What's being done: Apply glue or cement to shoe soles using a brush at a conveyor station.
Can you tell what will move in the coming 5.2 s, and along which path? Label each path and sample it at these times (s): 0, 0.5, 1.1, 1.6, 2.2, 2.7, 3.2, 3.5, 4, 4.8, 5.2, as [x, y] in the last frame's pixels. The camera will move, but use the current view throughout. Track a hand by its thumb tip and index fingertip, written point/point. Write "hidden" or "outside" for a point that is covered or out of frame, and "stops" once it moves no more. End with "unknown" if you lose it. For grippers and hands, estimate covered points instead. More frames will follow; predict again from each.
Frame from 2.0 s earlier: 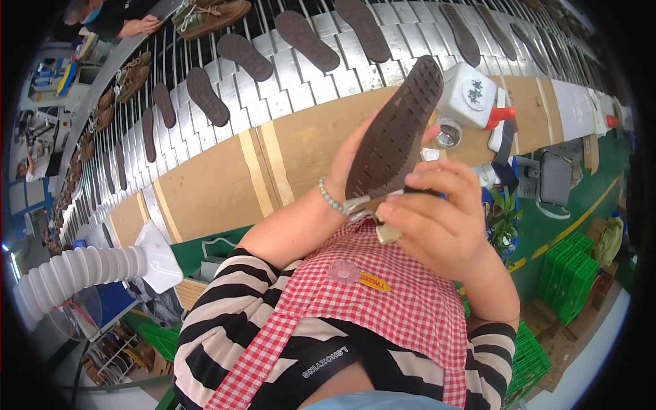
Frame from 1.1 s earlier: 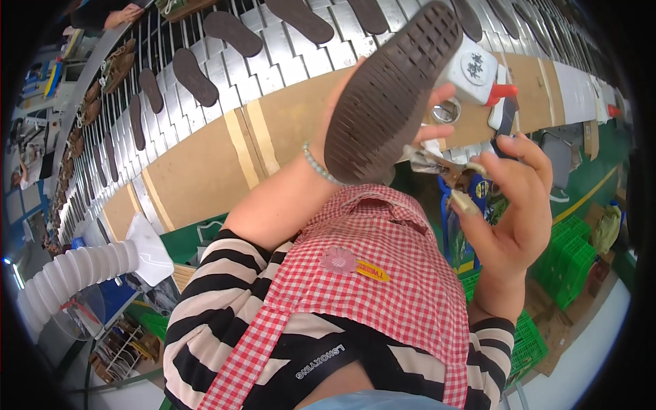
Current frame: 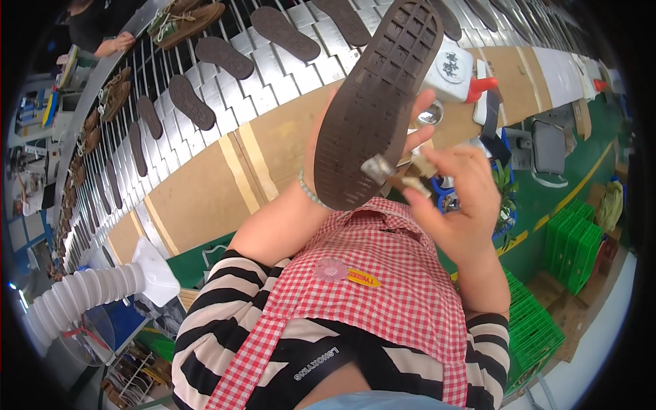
small glue brush: [398, 174] [420, 156] [416, 115] [419, 207] [465, 265] [459, 263] [457, 252] [447, 225] [414, 139] [439, 130] [424, 92]
dark brown rubber sole: [376, 106] [388, 113] [395, 122] [371, 24] hidden hidden outside stops
dark brown rubber sole: [342, 17] [342, 17] [342, 17] [342, 17] [342, 17] [342, 17] [342, 17] [342, 17] [342, 17] [301, 7] [216, 44]
dark brown rubber sole: [285, 34] [285, 34] [285, 34] [285, 34] [285, 34] [285, 34] [285, 34] [285, 34] [235, 36] [229, 34] [229, 34]
left hand: [342, 84]/[392, 68] [360, 97]/[407, 87] [347, 101]/[407, 99] [345, 0]/outside [271, 112]/[277, 109] [279, 103]/[286, 101] [281, 80]/[286, 80] [289, 38]/[284, 30] [251, 67]/[252, 49] [300, 25]/[299, 9] [196, 69]/[251, 50]
right hand: [408, 194]/[421, 155] [436, 178]/[455, 137] [430, 139]/[448, 97] [419, 224]/[443, 199] [459, 275]/[483, 267] [456, 273]/[474, 263] [456, 263]/[473, 253] [446, 228]/[462, 214] [412, 147]/[436, 131] [440, 142]/[454, 112] [428, 101]/[438, 81]

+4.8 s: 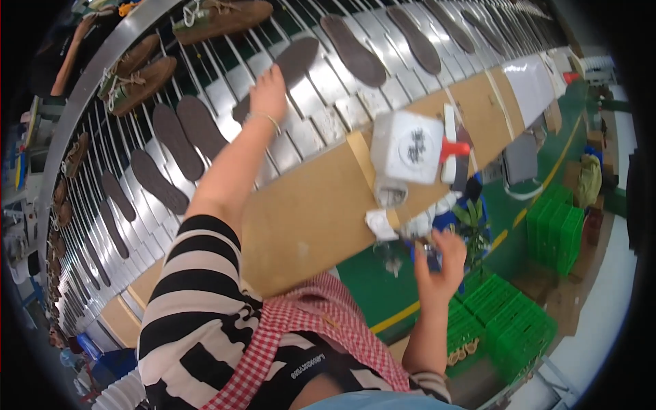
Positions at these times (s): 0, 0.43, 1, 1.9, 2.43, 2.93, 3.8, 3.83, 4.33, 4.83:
small glue brush: [422, 246] [412, 198] [407, 187] [326, 339] [299, 377] [335, 370] [327, 354] [333, 347] [418, 260] [406, 199]
dark brown rubber sole: [279, 76] [242, 256] [212, 285] [311, 334] [316, 318] [289, 339] [288, 350] [290, 347] [265, 318] [238, 265]
left hand: [277, 89]/[273, 67] [221, 253]/[257, 203] [181, 255]/[212, 243] [291, 305]/[342, 290] [305, 280]/[357, 271] [278, 290]/[342, 282] [264, 300]/[321, 285] [266, 300]/[322, 284] [242, 285]/[293, 253] [202, 245]/[221, 224]
right hand: [422, 252]/[436, 234] [415, 204]/[426, 188] [404, 195]/[417, 177] [363, 342]/[348, 353] [327, 381]/[310, 383] [358, 379]/[346, 386] [351, 358]/[353, 356] [356, 353]/[363, 351] [422, 273]/[444, 257] [407, 204]/[414, 187]

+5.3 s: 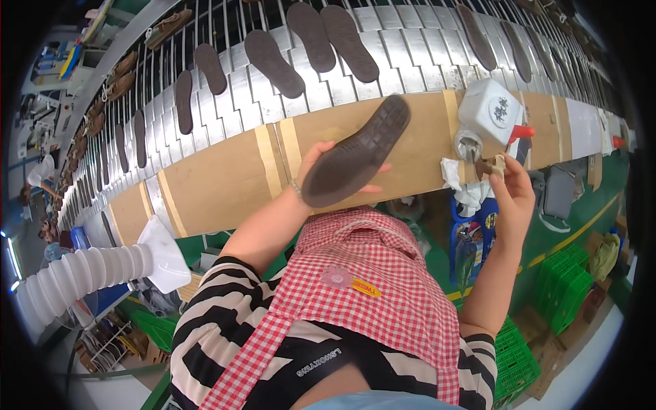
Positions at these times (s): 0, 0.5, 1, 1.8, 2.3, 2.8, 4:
small glue brush: [485, 164] [402, 171] [375, 219] [396, 205] [418, 205] [430, 203] [420, 218]
dark brown rubber sole: [357, 154] [407, 142] [406, 148] [409, 155] [419, 132] [427, 141] [446, 13]
left hand: [334, 136]/[376, 138] [387, 122]/[421, 113] [399, 130]/[428, 118] [398, 124]/[441, 128] [379, 107]/[439, 95] [417, 141]/[438, 116] [431, 13]/[423, 0]
right hand: [489, 174]/[499, 155] [421, 200]/[424, 172] [400, 235]/[393, 218] [417, 239]/[405, 231] [423, 223]/[445, 193] [448, 219]/[473, 189] [421, 232]/[443, 206]

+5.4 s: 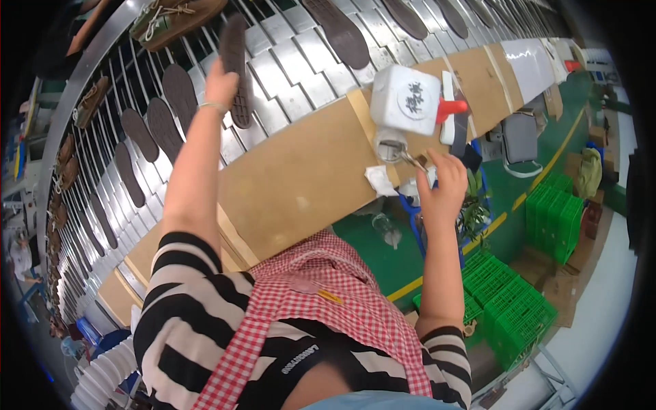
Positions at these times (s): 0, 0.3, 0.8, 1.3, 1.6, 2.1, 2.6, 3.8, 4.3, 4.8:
small glue brush: [409, 158] [405, 153] [409, 151] [357, 245] [315, 267] [288, 321] [301, 331] [353, 267] [403, 204] [403, 164]
dark brown rubber sole: [236, 70] [237, 205] [248, 249] [280, 267] [297, 277] [291, 281] [302, 268] [284, 301] [275, 269] [234, 249]
left hand: [233, 76]/[233, 57] [217, 187]/[249, 163] [235, 216]/[266, 205] [272, 226]/[314, 215] [282, 250]/[329, 231] [278, 238]/[319, 228] [291, 236]/[342, 235] [263, 248]/[317, 230] [257, 231]/[313, 208] [205, 203]/[225, 177]
right hand: [422, 171]/[433, 152] [406, 159]/[415, 141] [410, 158]/[420, 143] [391, 256]/[390, 243] [358, 273]/[332, 273] [324, 323]/[299, 325] [334, 346]/[316, 349] [364, 284]/[382, 269] [406, 218]/[427, 191] [405, 171]/[413, 153]

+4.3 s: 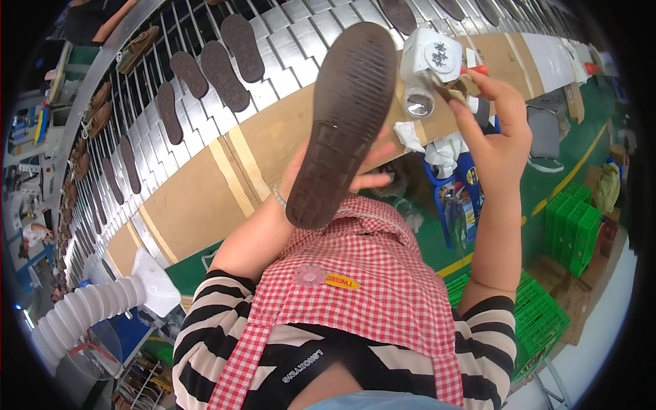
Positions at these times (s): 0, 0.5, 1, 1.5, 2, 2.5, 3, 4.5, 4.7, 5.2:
small glue brush: [449, 90] [438, 111] [452, 120] [335, 164] [321, 215] [337, 216] [344, 222] [414, 137] [388, 127] [397, 159]
dark brown rubber sole: [341, 125] [286, 144] [310, 150] [348, 125] [349, 129] [355, 138] [341, 122] [366, 134] [377, 140] [333, 37]
left hand: [315, 121]/[367, 112] [251, 126]/[275, 106] [275, 132]/[322, 123] [313, 119]/[366, 108] [333, 115]/[380, 102] [341, 113]/[387, 105] [313, 100]/[367, 83] [332, 125]/[373, 107] [337, 120]/[385, 114] [312, 32]/[324, 20]
right hand: [453, 106]/[466, 76] [441, 118]/[447, 101] [458, 127]/[464, 112] [365, 187]/[351, 152] [359, 226]/[335, 208] [372, 235]/[352, 227] [365, 238]/[368, 198] [424, 162]/[451, 124] [397, 157]/[409, 116] [401, 177]/[418, 142]

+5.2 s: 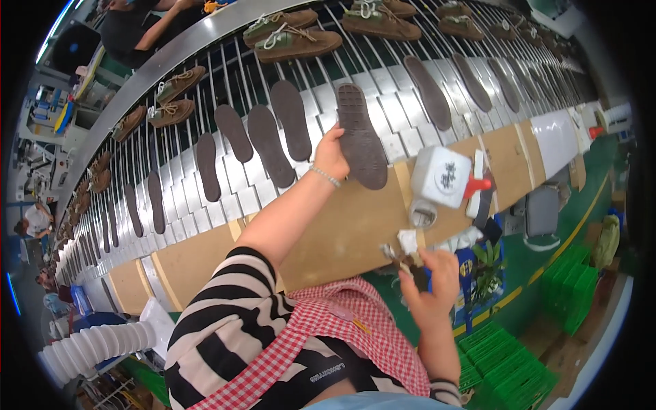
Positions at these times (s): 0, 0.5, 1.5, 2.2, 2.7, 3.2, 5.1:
small glue brush: [402, 262] [395, 247] [428, 216] [395, 279] [339, 316] [320, 347] [387, 302]
dark brown rubber sole: [362, 138] [382, 103] stops
dark brown rubber sole: [291, 120] [292, 111] [262, 218] [330, 285] [342, 315] [334, 312] [357, 313]
left hand: [344, 128]/[355, 116] [318, 130]/[293, 112] [235, 207]/[268, 189] [319, 251]/[359, 246] [329, 269]/[368, 270] [339, 260]/[384, 267] [339, 271]/[385, 266]
right hand: [403, 275]/[420, 251] [401, 261]/[414, 235] [427, 222]/[436, 206] [415, 296]/[422, 274] [369, 327]/[353, 320] [344, 360]/[328, 356] [400, 316]/[420, 301]

